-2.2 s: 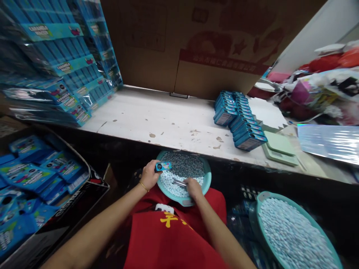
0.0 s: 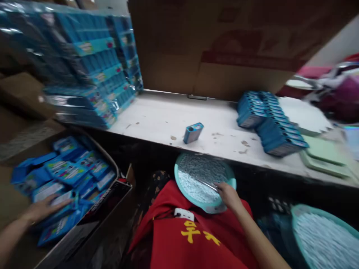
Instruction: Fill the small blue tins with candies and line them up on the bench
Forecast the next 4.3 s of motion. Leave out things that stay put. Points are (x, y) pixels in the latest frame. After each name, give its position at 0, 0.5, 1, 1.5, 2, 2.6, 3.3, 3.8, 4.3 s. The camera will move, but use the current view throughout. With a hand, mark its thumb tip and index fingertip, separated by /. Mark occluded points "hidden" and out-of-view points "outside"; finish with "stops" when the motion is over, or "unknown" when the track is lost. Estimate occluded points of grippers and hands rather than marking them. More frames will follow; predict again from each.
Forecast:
small blue tin: hidden hidden (173, 174) (193, 169) (192, 171) (185, 165) (188, 169) (184, 166) (183, 163)
metal scoop: (205, 184) (204, 179) (197, 180) (214, 174) (209, 172) (200, 182) (206, 170) (210, 177) (199, 182)
right hand: (220, 188)/(213, 186) (211, 184)/(208, 184) (205, 186)/(200, 183) (228, 178)/(220, 175) (217, 171)/(212, 170) (210, 185)/(204, 185) (221, 172)/(214, 172) (222, 181)/(215, 181) (212, 189)/(205, 184)

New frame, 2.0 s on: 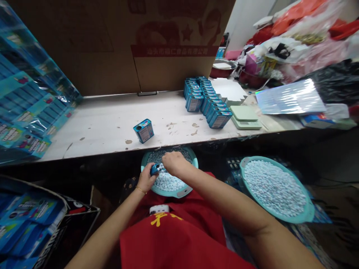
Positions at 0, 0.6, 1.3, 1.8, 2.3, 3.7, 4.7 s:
small blue tin: (154, 170) (145, 167) (149, 169) (144, 168) (143, 165) (145, 167) (147, 170)
metal scoop: (162, 166) (168, 175) (161, 164) (173, 167) (166, 176) (166, 176) (154, 167)
left hand: (157, 174)/(156, 165) (146, 172)/(141, 164) (152, 172)/(150, 163) (145, 172)/(139, 165) (144, 171)/(138, 164) (146, 172)/(141, 165) (150, 174)/(150, 166)
right hand: (167, 162)/(166, 162) (176, 174)/(173, 176) (173, 161)/(169, 163) (182, 167)/(178, 168) (178, 177)/(172, 175) (173, 178)/(170, 179) (164, 163)/(162, 164)

